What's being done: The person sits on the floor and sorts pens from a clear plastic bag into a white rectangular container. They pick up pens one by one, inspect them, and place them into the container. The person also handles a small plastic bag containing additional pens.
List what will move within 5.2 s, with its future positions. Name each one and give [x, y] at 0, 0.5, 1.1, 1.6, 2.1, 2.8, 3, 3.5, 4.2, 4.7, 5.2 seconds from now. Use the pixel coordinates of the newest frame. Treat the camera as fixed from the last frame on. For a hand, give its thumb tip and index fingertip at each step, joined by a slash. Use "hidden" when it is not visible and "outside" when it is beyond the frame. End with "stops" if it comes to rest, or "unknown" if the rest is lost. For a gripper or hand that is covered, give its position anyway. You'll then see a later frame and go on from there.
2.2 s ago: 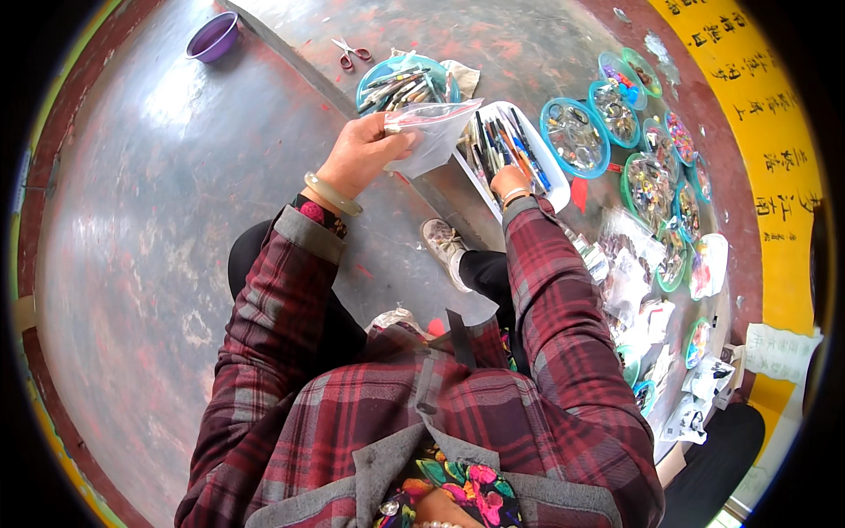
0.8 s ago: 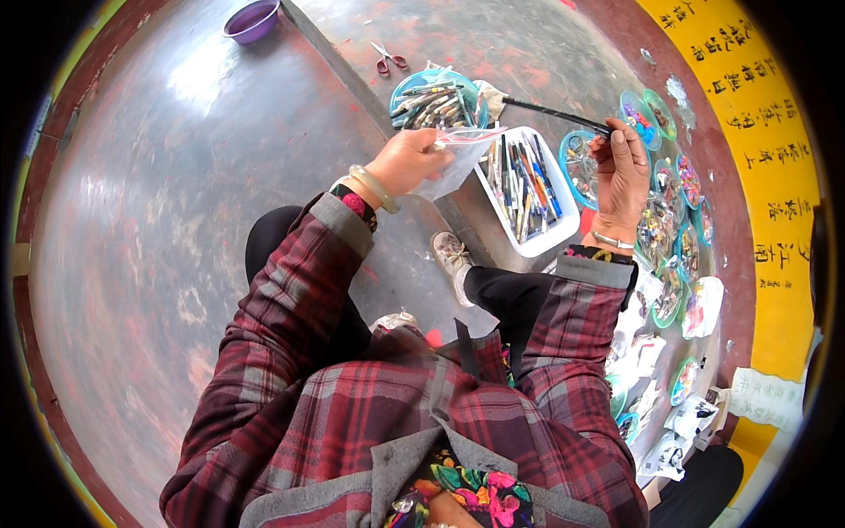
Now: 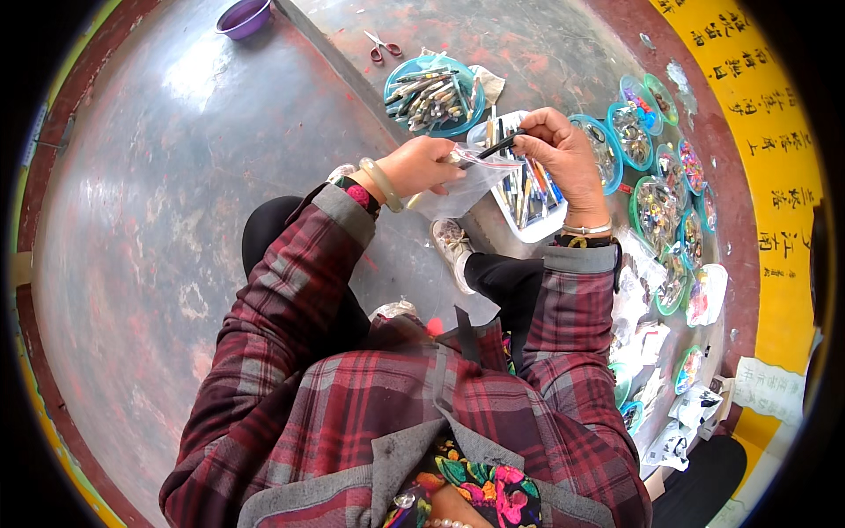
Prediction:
clear zip plastic bag: [465, 183] [461, 188] [457, 175] [447, 140] [446, 142] [448, 142] [445, 145] [447, 148] [461, 164] [467, 172] [465, 169]
black pen: [483, 154] [448, 187] [439, 181] [419, 155] [419, 156] [419, 159] [418, 161] [421, 164] [433, 174] [439, 179] [447, 178]
cream and white pen: hidden hidden hidden hidden hidden [526, 184] [547, 131] [566, 100] [520, 115] [484, 132] [459, 169]
left hand: [461, 173]/[463, 164] [466, 159]/[472, 155] [460, 154]/[466, 147] [435, 125]/[440, 119] [439, 128]/[443, 123] [440, 130]/[444, 125] [439, 132]/[443, 128] [444, 136]/[445, 133] [457, 150]/[458, 145] [461, 153]/[465, 150] [460, 141]/[469, 134]
right hand: [519, 138]/[519, 128] [466, 146]/[467, 137] [488, 153]/[486, 144] [512, 152]/[512, 153] [506, 200]/[509, 203] [514, 181]/[514, 180] [548, 129]/[544, 120] [572, 112]/[560, 86] [533, 103]/[547, 80] [507, 109]/[515, 99] [472, 130]/[478, 120]

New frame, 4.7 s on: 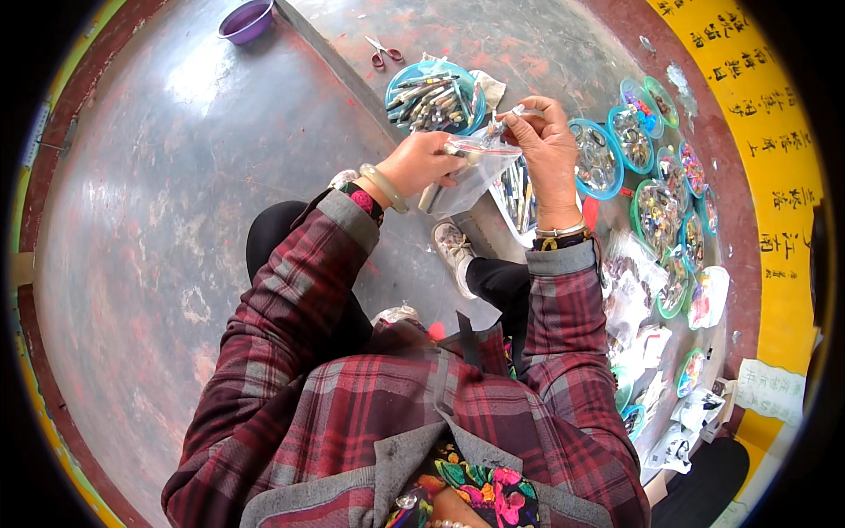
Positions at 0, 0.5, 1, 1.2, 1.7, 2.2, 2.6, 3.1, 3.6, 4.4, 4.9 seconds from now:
clear zip plastic bag: [469, 177] [467, 175] [466, 167] [468, 162] [473, 159] [454, 132] [439, 116] [443, 123] [434, 135] [419, 263] [485, 344]
black pen: [441, 185] [449, 184] [452, 177] [452, 173] [456, 168] [418, 136] [410, 125] [415, 134] hidden hidden hidden
cream and white pen: [486, 137] [461, 175] [461, 176] [463, 171] [465, 165] [430, 136] [422, 125] [424, 134] hidden hidden hidden
tan and white pen: hidden hidden hidden hidden hidden hidden hidden [493, 145] [504, 137] [531, 274] [636, 334]
left hand: [463, 159]/[467, 155] [462, 147]/[471, 139] [452, 132]/[464, 126] [457, 138]/[468, 129] [467, 160]/[479, 136] [439, 121]/[448, 111] [423, 106]/[434, 94] [427, 119]/[436, 106] [436, 126]/[442, 117] [406, 254]/[415, 242] [468, 349]/[486, 327]
right hand: [509, 115]/[517, 105] [473, 135]/[480, 125] [473, 140]/[473, 130] [488, 140]/[487, 133] [490, 135]/[491, 127] [544, 107]/[541, 102] [514, 149]/[512, 149] [484, 162]/[487, 164] [510, 137]/[507, 142] [567, 256]/[557, 260] [685, 342]/[688, 318]

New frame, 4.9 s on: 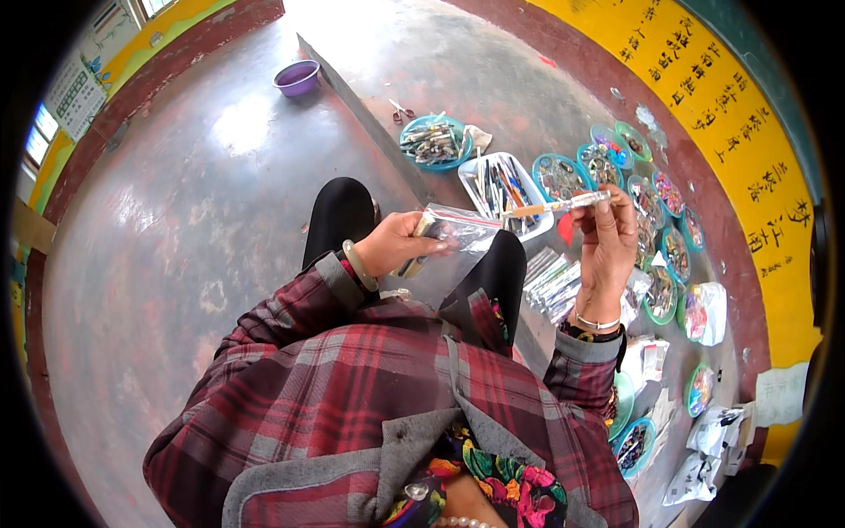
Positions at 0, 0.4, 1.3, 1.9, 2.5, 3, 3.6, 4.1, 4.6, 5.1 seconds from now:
clear zip plastic bag: [452, 243] [457, 262] [439, 251] [430, 253] [422, 193] [425, 201] [418, 205] [418, 209] [432, 216] [445, 238]
white rectangular pen container: [504, 194] [504, 194] [504, 194] [504, 194] [503, 197] [500, 210] [495, 220] stops
tan and white pen: [557, 206] [517, 215] [436, 261] [425, 266] [414, 202] [417, 208] [413, 213] [411, 218] [420, 227] hidden
tan and white pen: hidden hidden hidden hidden hidden hidden [516, 242] [520, 228] [516, 225] [507, 221]
left hand: [439, 244]/[452, 231] [443, 264]/[457, 250] [438, 248]/[450, 241] [433, 252]/[446, 239] [415, 192]/[421, 180] [416, 199]/[421, 188] [411, 203]/[417, 195] [414, 206]/[419, 199] [426, 214]/[434, 205] [435, 240]/[448, 230]
right hand: [600, 201]/[596, 187] [562, 200]/[551, 185] [466, 219]/[467, 212] [449, 242]/[447, 230] [513, 237]/[516, 229] [486, 260]/[489, 263] [518, 238]/[518, 240] [522, 225]/[517, 224] [513, 245]/[513, 236] [541, 218]/[542, 205]

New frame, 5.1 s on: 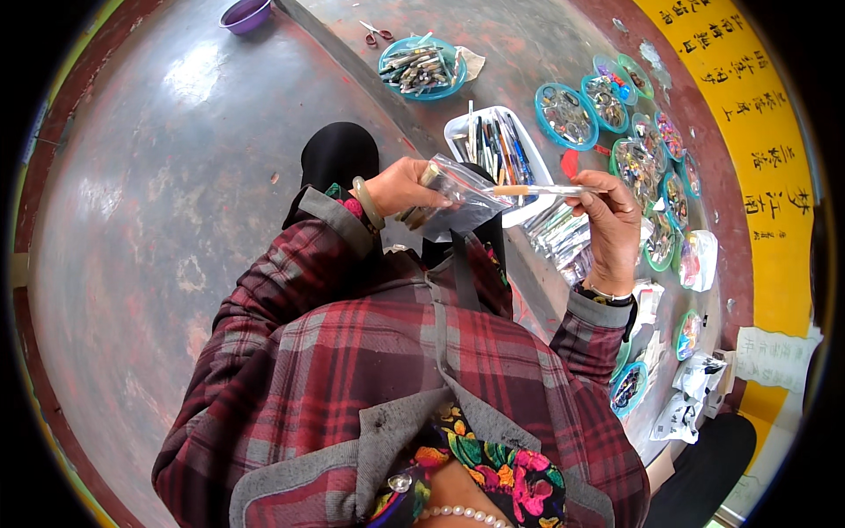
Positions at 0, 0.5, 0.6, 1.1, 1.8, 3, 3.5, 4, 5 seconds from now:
clear zip plastic bag: [457, 199] [459, 199] [459, 199] [458, 197] [448, 197] [446, 201] [446, 186] [449, 186] [458, 190]
tan and white pen: [541, 190] [545, 169] [539, 172] [497, 186] [445, 210] hidden hidden hidden hidden
orange pen: [508, 160] [508, 160] [508, 160] [508, 160] [508, 160] [508, 160] [508, 160] [530, 137] [580, 134]
right hand: [583, 193]/[584, 176] [591, 176]/[592, 159] [584, 175]/[583, 157] [532, 170]/[529, 161] [468, 179]/[467, 173] [499, 160]/[493, 148] [528, 188]/[530, 186] [510, 180]/[514, 180] [616, 165]/[608, 156]

